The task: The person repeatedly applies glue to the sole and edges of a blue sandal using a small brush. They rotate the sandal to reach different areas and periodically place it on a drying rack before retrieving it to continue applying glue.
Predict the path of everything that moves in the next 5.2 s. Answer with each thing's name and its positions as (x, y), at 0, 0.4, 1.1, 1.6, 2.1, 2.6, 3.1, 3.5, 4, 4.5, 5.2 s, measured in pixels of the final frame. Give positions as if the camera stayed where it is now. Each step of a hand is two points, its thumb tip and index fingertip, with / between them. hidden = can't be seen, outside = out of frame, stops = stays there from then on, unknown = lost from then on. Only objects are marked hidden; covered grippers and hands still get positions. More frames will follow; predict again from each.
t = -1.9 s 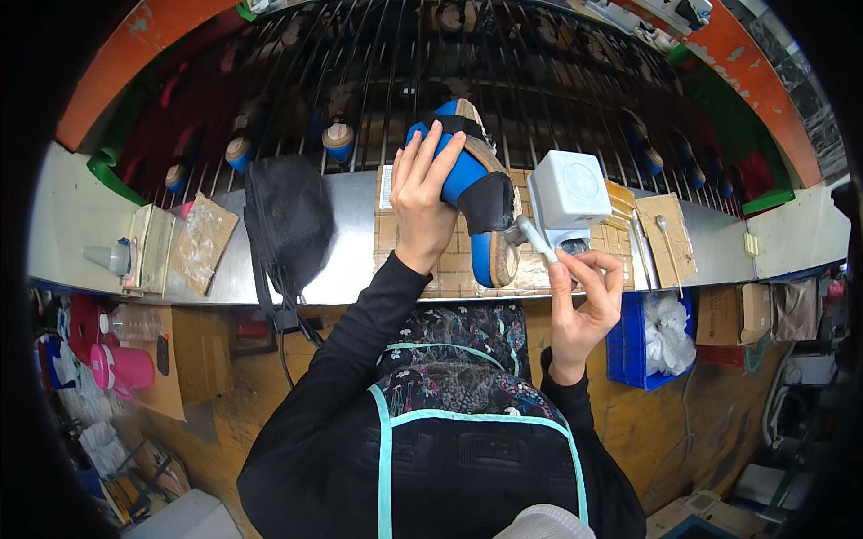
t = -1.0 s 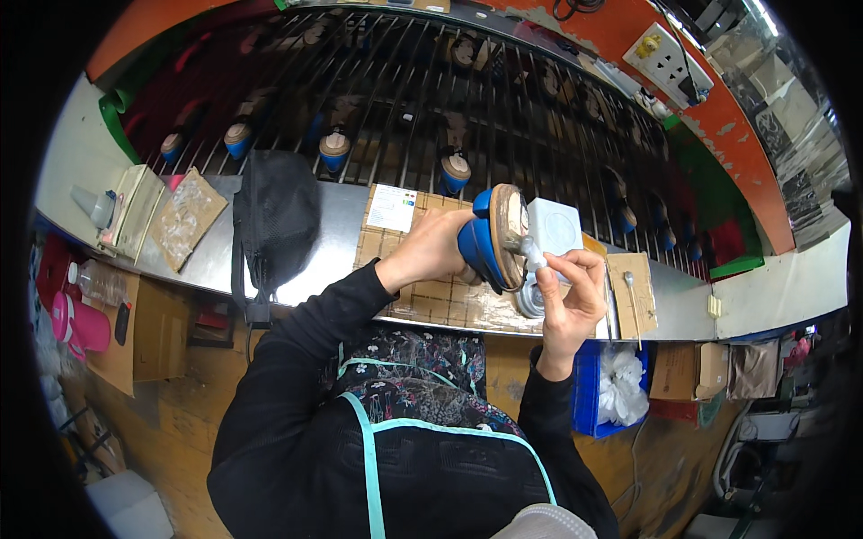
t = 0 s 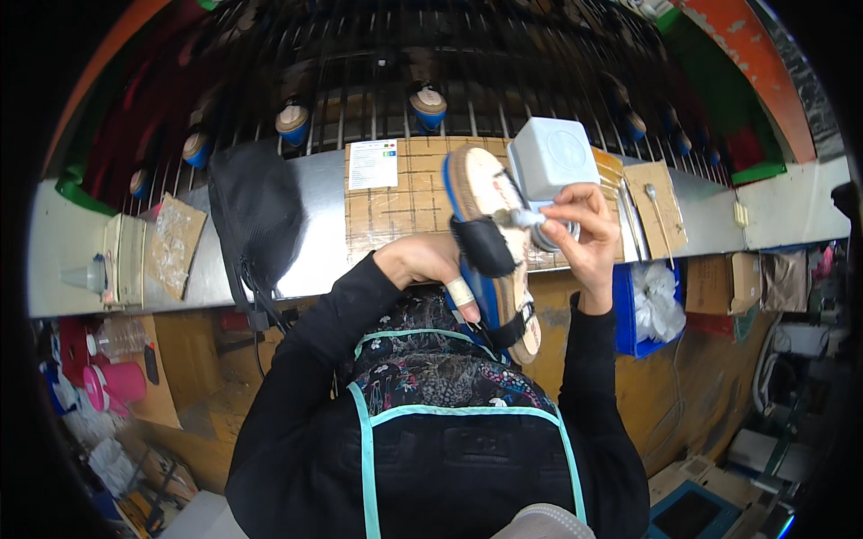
blue sandal with black straps: (491, 253) (416, 221) (423, 223) (465, 232) (447, 229) (449, 232) (445, 229) (441, 225) (437, 206) (440, 198) (403, 201)
small white glue brush: (531, 218) (575, 236) (569, 241) (510, 219) (492, 178) (518, 195) (485, 222) (485, 215) (486, 236) (502, 229) (475, 256)
left hand: (469, 322)/(505, 283) (335, 181)/(427, 177) (378, 185)/(422, 188) (447, 222)/(468, 212) (436, 230)/(448, 212) (419, 185)/(462, 196) (411, 187)/(452, 193) (413, 190)/(447, 196) (410, 163)/(440, 168) (412, 151)/(446, 152) (374, 168)/(398, 164)
right hand: (540, 229)/(543, 213) (589, 250)/(593, 250) (578, 249)/(573, 249) (522, 233)/(530, 217) (510, 195)/(519, 178) (533, 203)/(539, 189) (502, 241)/(508, 226) (505, 232)/(514, 216) (503, 251)/(510, 234) (519, 230)/(527, 211) (494, 268)/(498, 253)

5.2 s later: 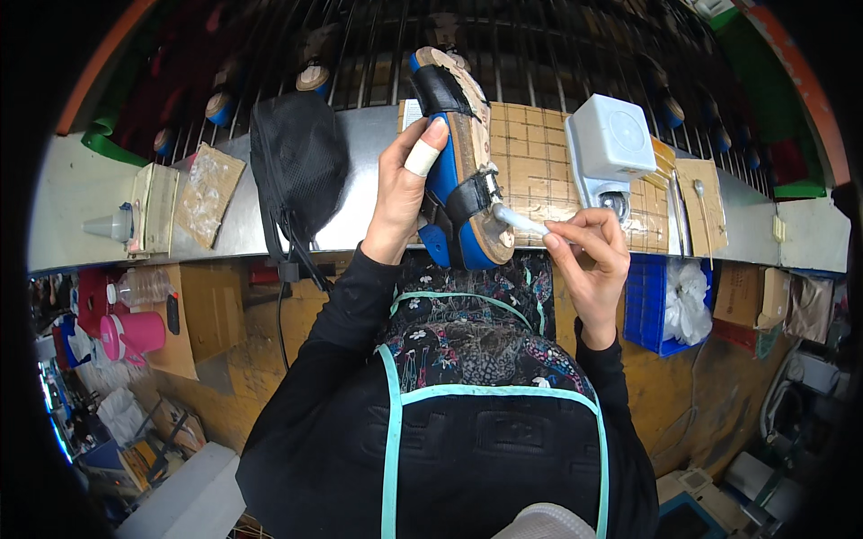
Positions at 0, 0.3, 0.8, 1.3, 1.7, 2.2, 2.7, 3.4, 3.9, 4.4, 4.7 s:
blue sandal with black straps: (458, 159) (458, 159) (479, 182) (486, 231) (493, 283) (497, 293) (497, 175) (461, 175) (603, 117) (611, 54) (589, 58)
small white glue brush: (527, 224) (524, 212) (537, 224) (509, 221) (504, 237) (508, 243) (509, 228) (548, 175) (680, 174) (660, 63) (624, 50)
left hand: (433, 122)/(455, 122) (438, 122)/(455, 119) (464, 114)/(489, 123) (481, 189)/(526, 212) (542, 235)/(571, 316) (549, 256)/(568, 340) (447, 122)/(498, 130) (395, 137)/(460, 129) (497, 88)/(543, 97) (530, 116)/(556, 139) (531, 124)/(556, 142)
right hand: (545, 239)/(551, 224) (542, 229)/(552, 212) (553, 230)/(557, 209) (533, 217)/(529, 193) (525, 233)/(518, 211) (534, 235)/(527, 216) (547, 249)/(553, 234) (567, 200)/(582, 189) (640, 163)/(644, 145) (622, 42)/(623, 46) (585, 69)/(602, 60)

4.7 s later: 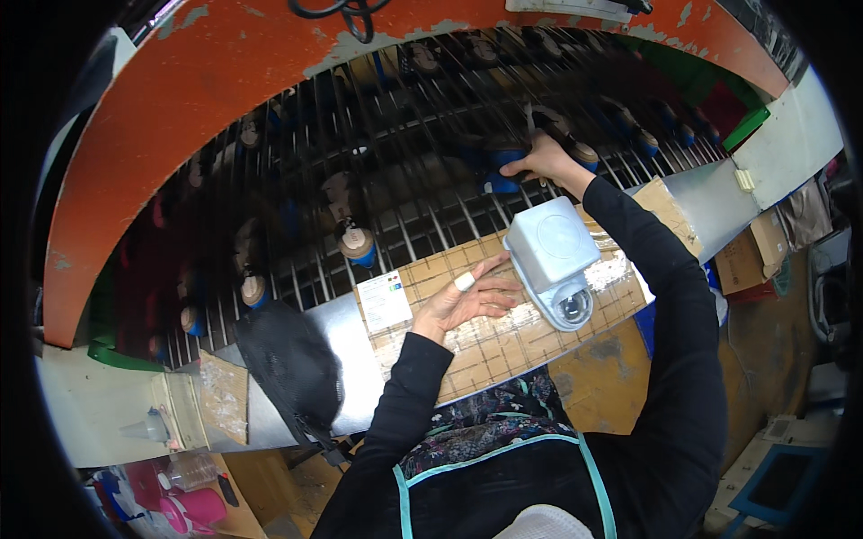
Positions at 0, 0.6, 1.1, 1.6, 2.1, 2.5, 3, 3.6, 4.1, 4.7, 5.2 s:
blue sandal with black straps: (502, 159) (455, 199) stops
blue sandal with black straps: (580, 151) (568, 155) (586, 145) (540, 358) (434, 458) (437, 462) (499, 401) (486, 393) (483, 393) (487, 397) (486, 403)
small white glue brush: (531, 124) (563, 125) (619, 109) (626, 311) (601, 306) (588, 302) (592, 308) (525, 340) (537, 313) (545, 316) (542, 325)
left hand: (473, 264)/(505, 257) (476, 271)/(504, 263) (476, 267)/(514, 278) (494, 376)/(539, 338) (435, 471)/(387, 337) (443, 421)/(336, 353) (475, 346)/(441, 308) (481, 353)/(468, 333) (482, 358)/(474, 343) (482, 358)/(482, 345) (481, 350)/(483, 338)
right hand: (504, 167)/(516, 145) (558, 161)/(569, 129) (593, 123)/(606, 125) (580, 377)/(602, 337) (612, 315)/(615, 313) (604, 312)/(605, 310) (601, 317)/(603, 312) (544, 355)/(549, 341) (557, 324)/(568, 311) (566, 329)/(575, 315) (569, 334)/(576, 319)

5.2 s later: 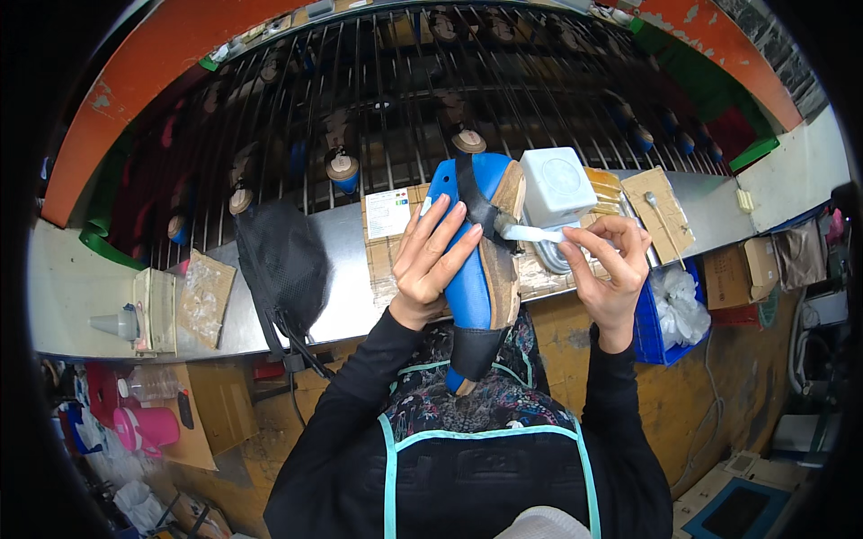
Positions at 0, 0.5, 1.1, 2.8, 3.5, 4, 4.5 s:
blue sandal with black straps: (480, 264) (476, 249) (466, 253) (451, 233) (458, 218) (463, 213) (467, 208)
small white glue brush: (537, 233) (539, 263) (524, 239) (512, 282) (520, 281) (526, 266) (533, 266)
left hand: (475, 251)/(481, 228) (466, 229)/(468, 202) (460, 237)/(470, 220) (450, 214)/(429, 177) (439, 197)/(439, 157) (442, 202)/(445, 156) (448, 205)/(451, 159)
right hand: (560, 248)/(569, 230) (553, 272)/(558, 258) (546, 262)/(557, 246) (527, 298)/(529, 285) (532, 292)/(540, 277) (538, 283)/(544, 269) (542, 276)/(548, 260)

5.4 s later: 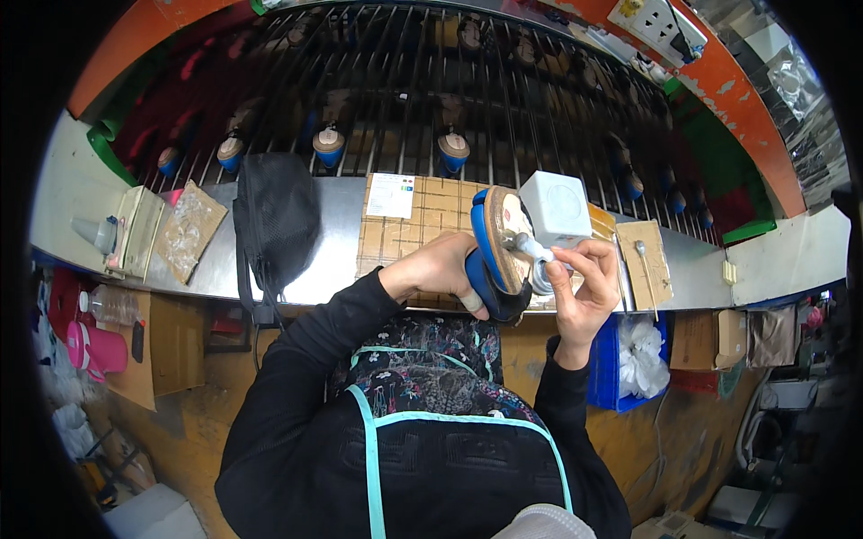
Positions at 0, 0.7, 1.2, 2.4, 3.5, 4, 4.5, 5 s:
blue sandal with black straps: (500, 251) (500, 261) (501, 284) (399, 247) (464, 265) stops
small white glue brush: (538, 251) (535, 255) (532, 269) (563, 285) (505, 235) (502, 248) (501, 265) (508, 251)
left hand: (473, 314)/(490, 266) (473, 318)/(491, 275) (475, 353)/(506, 316) (357, 188)/(452, 220) (452, 251)/(463, 252) (439, 227)/(464, 234) (427, 202)/(468, 214) (451, 225)/(463, 244)
right hand: (546, 261)/(555, 247) (545, 266)/(554, 250) (542, 276)/(550, 262) (577, 296)/(579, 299) (520, 255)/(527, 242) (522, 264)/(530, 249) (515, 284)/(519, 274) (517, 273)/(529, 262)

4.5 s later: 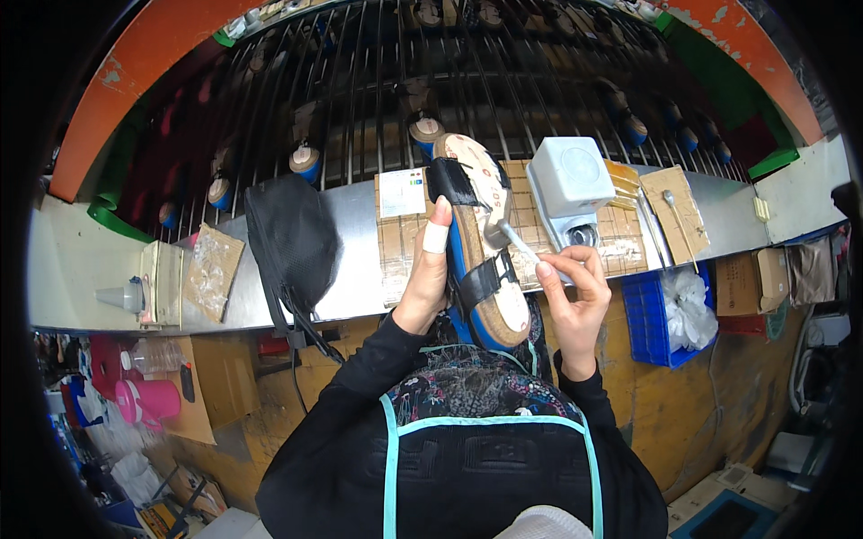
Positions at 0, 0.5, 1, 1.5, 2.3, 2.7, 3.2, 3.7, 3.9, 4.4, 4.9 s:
blue sandal with black straps: (479, 243) (483, 248) (476, 236) (480, 236) (481, 231) (479, 228) (481, 228) (455, 234) (449, 234) (448, 231) (470, 246)
small white glue brush: (523, 247) (527, 231) (522, 258) (530, 243) (534, 245) (524, 272) (530, 276) (527, 292) (518, 287) (511, 275) (524, 282)
left hand: (431, 198)/(480, 199) (461, 217)/(480, 231) (455, 196)/(477, 215) (459, 194)/(482, 211) (462, 188)/(486, 200) (451, 179)/(482, 197) (455, 180)/(482, 179) (422, 189)/(452, 186) (423, 193)/(444, 189) (427, 191)/(445, 189) (453, 176)/(483, 193)
right hand: (541, 265)/(543, 253) (541, 253)/(551, 239) (545, 264)/(545, 251) (552, 259)/(558, 244) (553, 261)/(562, 245) (544, 284)/(549, 265) (550, 279)/(554, 263) (542, 298)/(543, 285) (538, 295)/(539, 282) (531, 284)/(536, 269) (540, 284)/(543, 267)

